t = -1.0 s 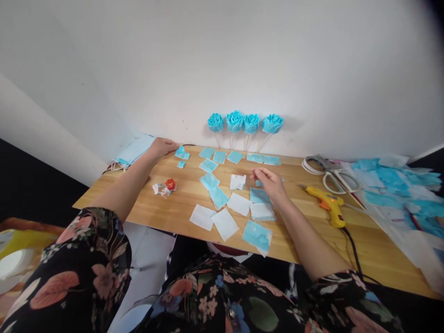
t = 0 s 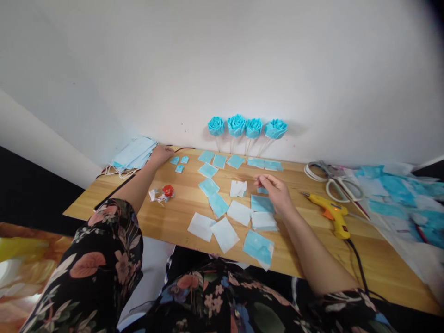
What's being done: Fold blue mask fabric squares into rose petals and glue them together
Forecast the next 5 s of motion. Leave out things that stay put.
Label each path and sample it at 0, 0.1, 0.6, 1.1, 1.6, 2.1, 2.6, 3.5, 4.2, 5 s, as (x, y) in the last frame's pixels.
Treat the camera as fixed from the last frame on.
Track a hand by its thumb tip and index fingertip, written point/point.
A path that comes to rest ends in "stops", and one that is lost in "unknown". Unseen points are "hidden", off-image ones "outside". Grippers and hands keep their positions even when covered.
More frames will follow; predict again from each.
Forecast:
blue mask fabric square: (258, 247) (258, 247) (258, 247) (258, 247) (264, 248) (278, 204) (255, 188) (245, 191) stops
blue mask fabric square: (262, 203) (262, 203) (262, 203) (262, 203) (262, 203) (262, 203) (262, 203) (262, 203) (260, 192) (237, 177)
left hand: (174, 154)/(173, 153) (171, 150)/(170, 148) (213, 188)/(216, 186) (208, 235)/(212, 231) (234, 233)/(239, 228) (238, 198)/(243, 196) (252, 185)/(246, 187) (225, 183)/(235, 167) (242, 185)/(247, 180) (236, 174)/(232, 179)
right hand: (259, 175)/(254, 177) (261, 173)/(256, 175) (279, 165)/(269, 180) (264, 265)/(256, 242) (272, 261)/(265, 256) (291, 203)/(283, 207) (265, 186)/(258, 185) (274, 197)/(261, 185) (273, 192)/(273, 192) (255, 178)/(249, 165)

